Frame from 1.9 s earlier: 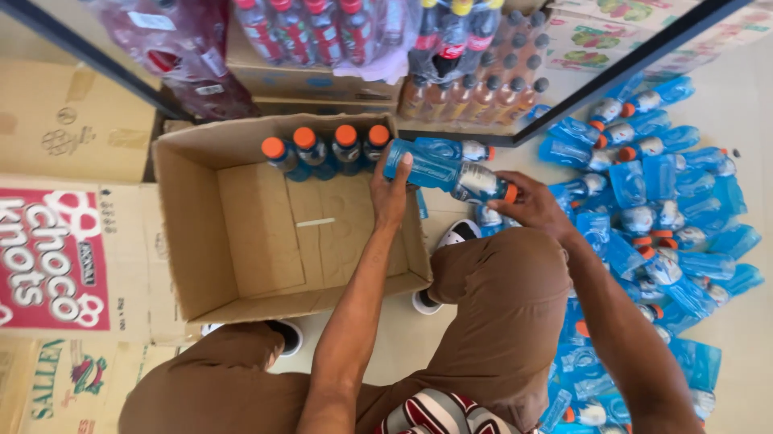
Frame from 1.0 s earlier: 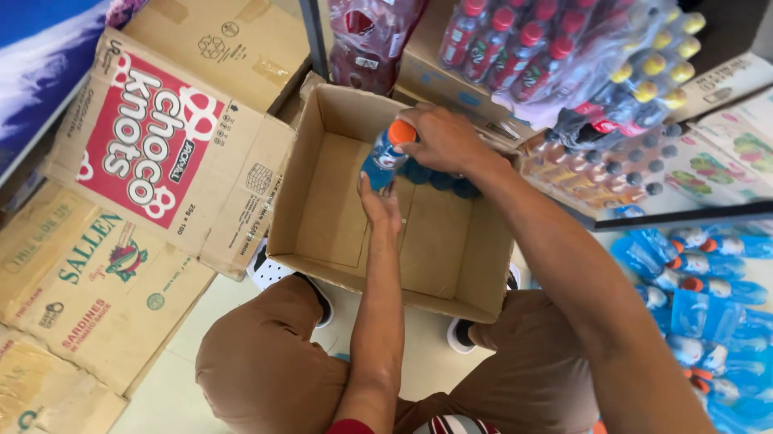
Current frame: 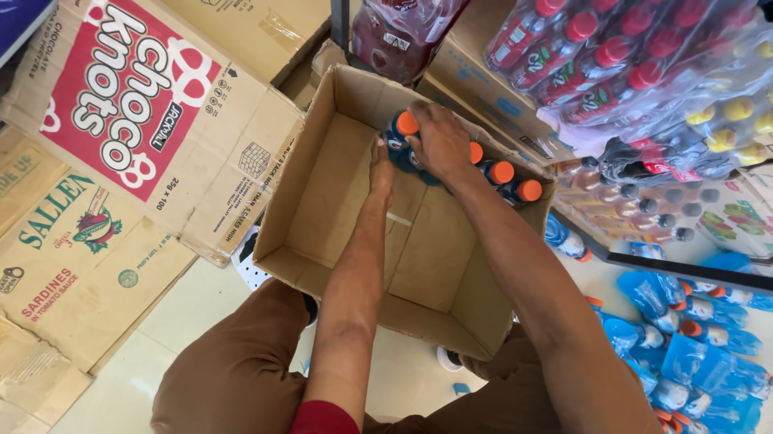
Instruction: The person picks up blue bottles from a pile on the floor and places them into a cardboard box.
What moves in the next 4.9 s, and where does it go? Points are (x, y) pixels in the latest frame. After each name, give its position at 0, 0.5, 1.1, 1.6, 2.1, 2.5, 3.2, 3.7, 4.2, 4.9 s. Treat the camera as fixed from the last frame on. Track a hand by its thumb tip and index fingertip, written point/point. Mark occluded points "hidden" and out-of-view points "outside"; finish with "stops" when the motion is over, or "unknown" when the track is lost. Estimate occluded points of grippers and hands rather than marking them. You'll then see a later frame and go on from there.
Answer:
blue sports drink bottle with orange cap: (565, 239) (565, 239) (565, 239) (565, 239) (565, 239) (565, 239) (567, 227) (589, 236) (627, 230) (538, 210)
left hand: (379, 140)/(378, 134) (378, 146)/(373, 140) (379, 141)/(376, 138) (388, 157)/(385, 157) (537, 182)/(539, 182) (608, 239)/(605, 227) (565, 212)/(533, 192) (588, 216)/(572, 200) (580, 232)/(554, 199) (484, 199)/(512, 213)
right hand: (410, 142)/(412, 107) (417, 163)/(421, 124) (431, 164)/(436, 133) (461, 158)/(464, 131) (577, 172)/(581, 152) (672, 217)/(677, 198) (585, 247)/(603, 240) (621, 261)/(618, 257) (720, 229)/(710, 225) (586, 173)/(608, 172)

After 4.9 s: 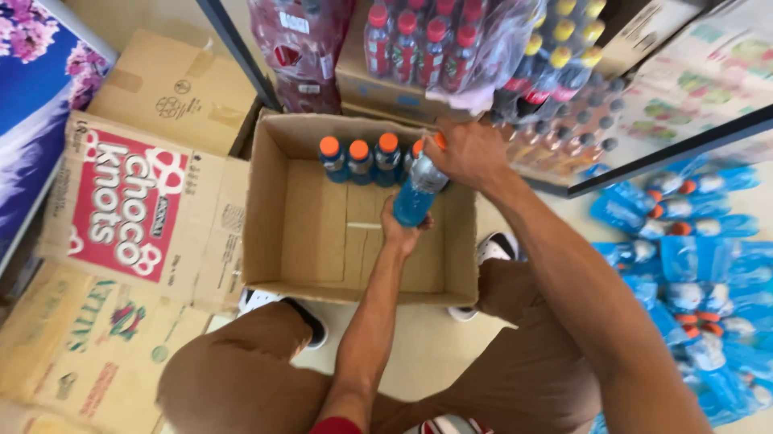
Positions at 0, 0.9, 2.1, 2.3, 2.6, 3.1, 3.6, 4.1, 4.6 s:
blue sports drink bottle with orange cap: (420, 187) (342, 201) (258, 164) (261, 159) (256, 163) (266, 159) stops
left hand: (390, 196)/(417, 200) (325, 214)/(342, 214) (268, 179)/(279, 176) (273, 177)/(283, 179) (258, 179)/(261, 185) (275, 191)/(290, 192) (314, 183)/(322, 192) (418, 206)/(420, 210) (490, 225)/(473, 205)
right hand: (424, 144)/(445, 138) (341, 168)/(359, 159) (269, 166)/(246, 141) (276, 171)/(245, 133) (280, 173)/(273, 143) (289, 177)/(279, 143) (381, 129)/(372, 105) (511, 182)/(513, 163) (439, 245)/(438, 233)

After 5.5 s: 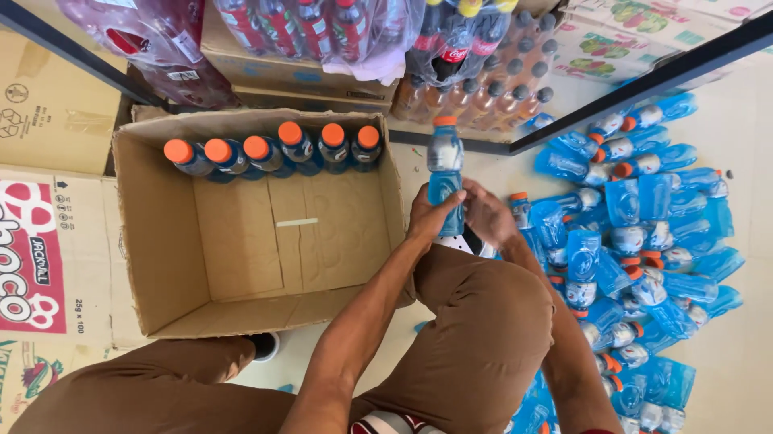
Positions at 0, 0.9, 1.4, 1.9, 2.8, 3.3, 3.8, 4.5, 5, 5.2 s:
blue sports drink bottle with orange cap: (446, 176) (390, 210) (377, 185) (373, 183) (386, 178) (372, 175) stops
blue sports drink bottle with orange cap: hidden hidden hidden hidden hidden hidden hidden (550, 218) (493, 207) (482, 203)
left hand: (461, 193)/(451, 190) (361, 209)/(382, 214) (356, 195)/(367, 195) (362, 193)/(373, 191) (376, 199)/(383, 194) (366, 188)/(370, 183) (432, 198)/(434, 191) (511, 234)/(496, 223) (505, 214)/(485, 196) (481, 187)/(462, 179)
right hand: (480, 190)/(457, 182) (386, 169)/(405, 161) (362, 187)/(381, 158) (377, 198)/(378, 163) (393, 174)/(387, 149) (417, 166)/(417, 145) (506, 138)/(511, 120) (537, 234)/(559, 204) (488, 225)/(498, 193) (486, 237)/(495, 199)

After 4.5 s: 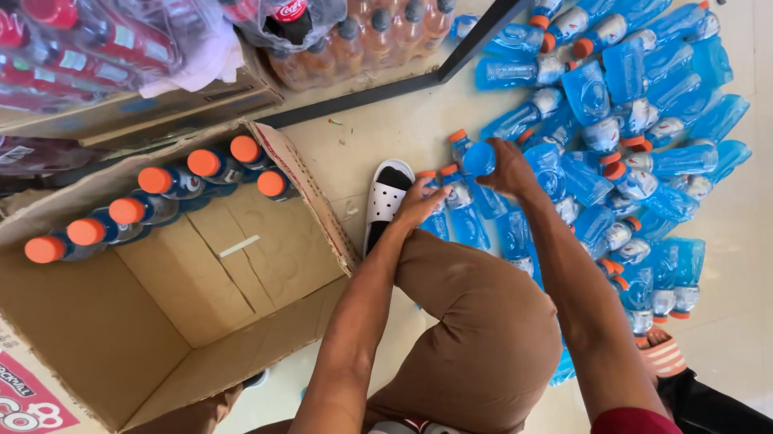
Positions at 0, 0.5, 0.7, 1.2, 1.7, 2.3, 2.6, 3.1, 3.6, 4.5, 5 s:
blue sports drink bottle with orange cap: (481, 160) (409, 177) (394, 178) (344, 179) (249, 204) (237, 198) (231, 191) (249, 187) (226, 200) (217, 207) (217, 207)
left hand: (449, 188)/(435, 176) (424, 181)/(401, 164) (380, 168)/(361, 161) (279, 206)/(268, 183) (193, 242)/(218, 222) (226, 221)/(244, 208) (225, 214)/(236, 204) (245, 204)/(255, 194) (246, 208)/(256, 199) (229, 208)/(249, 209) (376, 188)/(379, 187)
right hand: (477, 178)/(490, 137) (410, 201)/(410, 158) (410, 218)/(407, 169) (383, 221)/(373, 157) (245, 241)/(214, 206) (176, 234)/(187, 203) (188, 225)/(193, 195) (209, 218)/(206, 189) (230, 219)/(200, 187) (280, 191)/(272, 154) (541, 144)/(546, 132)

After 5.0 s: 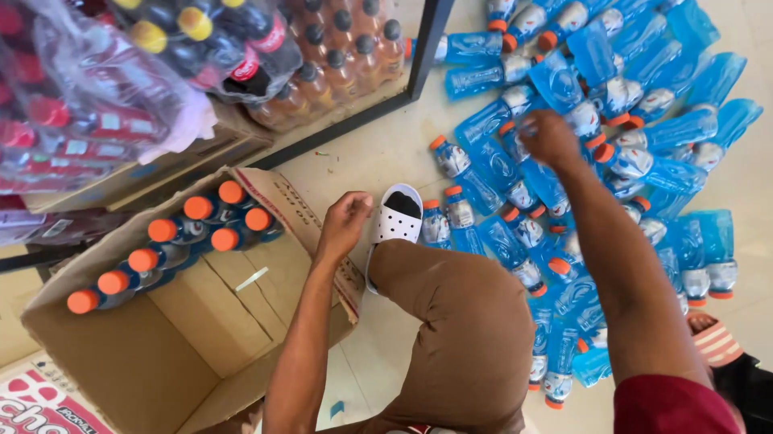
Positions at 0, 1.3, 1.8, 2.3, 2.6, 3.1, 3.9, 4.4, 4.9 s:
blue sports drink bottle with orange cap: hidden (374, 215) (251, 323) outside outside (113, 323) (107, 322) (93, 341) (93, 341)
left hand: (367, 199)/(370, 198) (376, 184)/(361, 182) (294, 224)/(304, 212) (252, 252)/(298, 244) (200, 273)/(238, 256) (221, 257)/(237, 245) (231, 258)/(237, 251) (231, 259)/(228, 252) (230, 258)/(227, 253)
right hand: (521, 136)/(524, 124) (400, 231)/(396, 193) (396, 231)/(381, 190) (202, 249)/(207, 206) (137, 296)/(131, 254) (172, 282)/(155, 264) (192, 264)/(163, 257) (198, 273)/(168, 263) (197, 269)/(174, 257)

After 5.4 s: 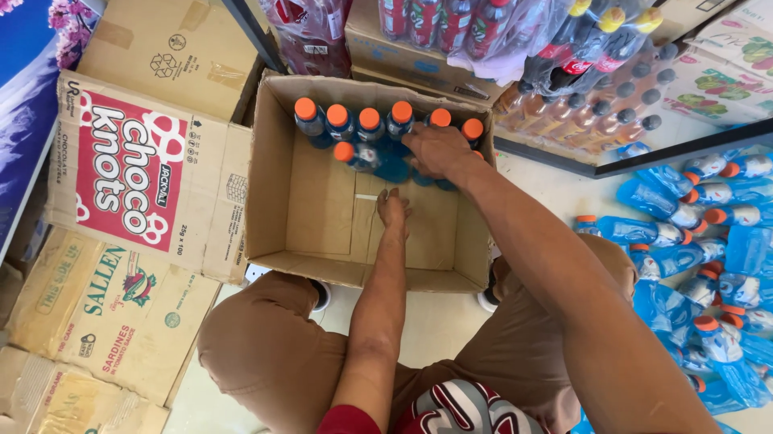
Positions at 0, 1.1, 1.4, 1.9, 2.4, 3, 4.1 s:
blue sports drink bottle with orange cap: (372, 160) (338, 170) (319, 163) (349, 168) (356, 162) (362, 169) (362, 169)
left hand: (395, 187)/(387, 188) (371, 180)/(350, 175) (361, 181)/(335, 173) (375, 185)/(350, 169) (377, 175)/(352, 159) (374, 181)/(363, 186) (558, 261)/(552, 256)
right hand: (415, 164)/(409, 145) (379, 163)/(363, 136) (345, 171)/(319, 131) (361, 167)/(345, 151) (365, 167)/(350, 148) (394, 159)/(378, 134) (658, 215)/(662, 206)

